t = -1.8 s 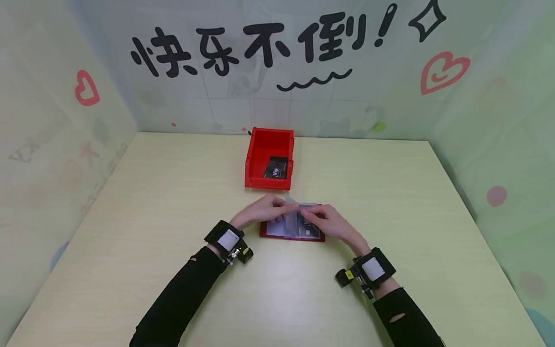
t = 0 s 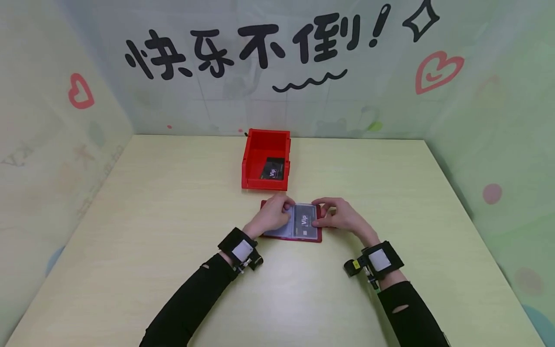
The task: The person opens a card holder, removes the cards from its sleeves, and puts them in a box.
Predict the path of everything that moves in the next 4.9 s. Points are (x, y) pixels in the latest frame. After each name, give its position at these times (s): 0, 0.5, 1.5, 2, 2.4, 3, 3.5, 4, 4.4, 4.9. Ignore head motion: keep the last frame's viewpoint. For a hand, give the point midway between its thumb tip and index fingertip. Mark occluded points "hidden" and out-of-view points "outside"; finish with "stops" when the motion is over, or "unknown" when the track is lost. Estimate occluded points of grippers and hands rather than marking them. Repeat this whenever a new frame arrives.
black VIP card: (305, 221) (305, 221) (306, 221) (305, 221) (301, 221) (297, 221) (285, 216) (275, 208) (269, 189) (270, 166)
left hand: (288, 208) (290, 207) (294, 206) (293, 206) (291, 207) (289, 209) (281, 207) (271, 199) (265, 182) (266, 161)

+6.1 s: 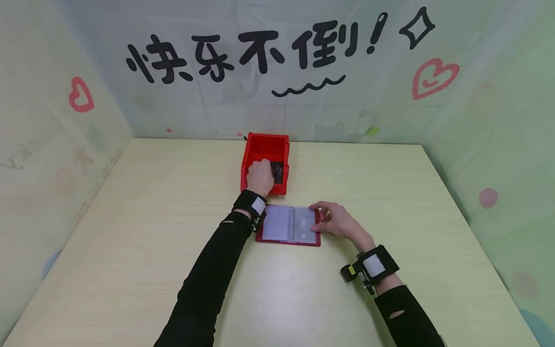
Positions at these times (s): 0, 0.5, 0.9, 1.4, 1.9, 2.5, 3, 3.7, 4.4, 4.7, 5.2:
left hand: (268, 173) (270, 176) (273, 175) (286, 220) (286, 218) (282, 211) (280, 206) (274, 207) (290, 210) stops
right hand: (305, 217) (305, 216) (305, 216) (305, 215) (304, 209) (299, 211) (290, 220) (300, 216) stops

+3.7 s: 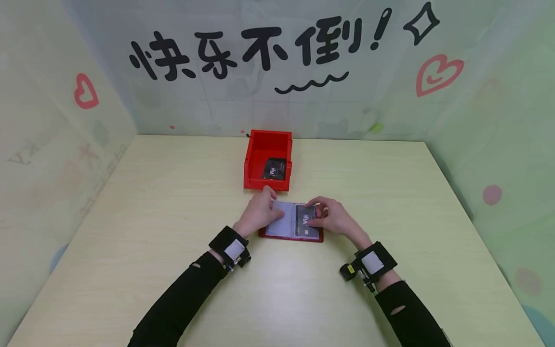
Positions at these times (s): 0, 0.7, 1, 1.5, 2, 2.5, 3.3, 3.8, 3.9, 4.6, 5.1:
black VIP card: (307, 221) (307, 221) (307, 221) (307, 221) (308, 221) (308, 221) (307, 220) (306, 220) (306, 220) (296, 220) (281, 214)
left hand: (277, 204) (293, 208) (293, 207) (293, 208) (294, 207) (295, 207) (294, 206) (293, 206) (292, 206) (287, 205) (276, 206)

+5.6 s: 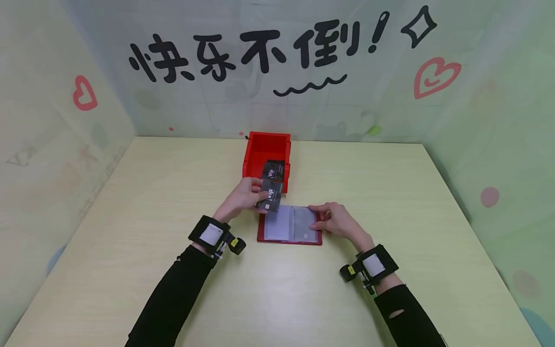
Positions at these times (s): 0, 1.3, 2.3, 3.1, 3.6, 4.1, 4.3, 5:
black VIP card: (271, 196) (272, 168) stops
left hand: (265, 189) (266, 162) (272, 173) (284, 197) (285, 220) stops
right hand: (305, 216) (305, 216) (305, 217) (305, 216) (305, 214) (305, 208) (305, 208) (303, 204)

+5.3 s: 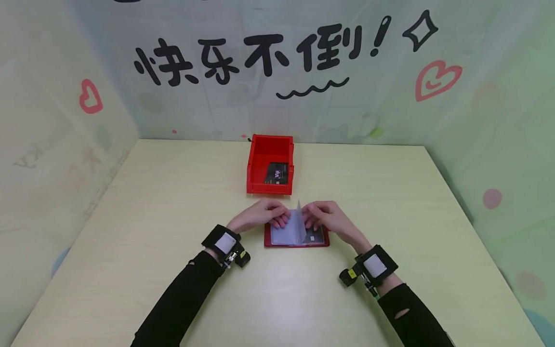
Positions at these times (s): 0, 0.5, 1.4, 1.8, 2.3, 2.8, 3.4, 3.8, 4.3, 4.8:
plain black chip card: (314, 233) (314, 233) (314, 233) (314, 233) (314, 233) (314, 233) (310, 227) (304, 226) (297, 225) (284, 219)
right hand: (299, 209) (291, 225) (307, 221) stops

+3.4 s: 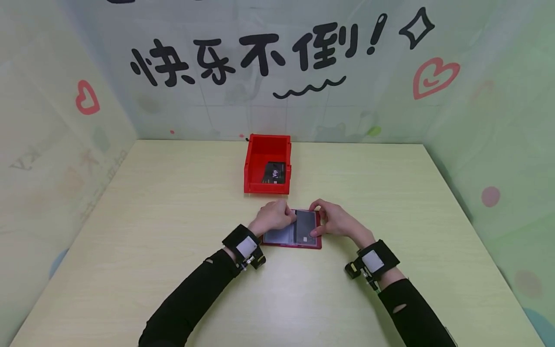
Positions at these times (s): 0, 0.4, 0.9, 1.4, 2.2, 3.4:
plain black chip card: (304, 227) (299, 227) (291, 226) (279, 219) (272, 179) (276, 171)
left hand: (287, 220) (284, 219) (284, 221) (277, 212) (265, 172) (271, 171)

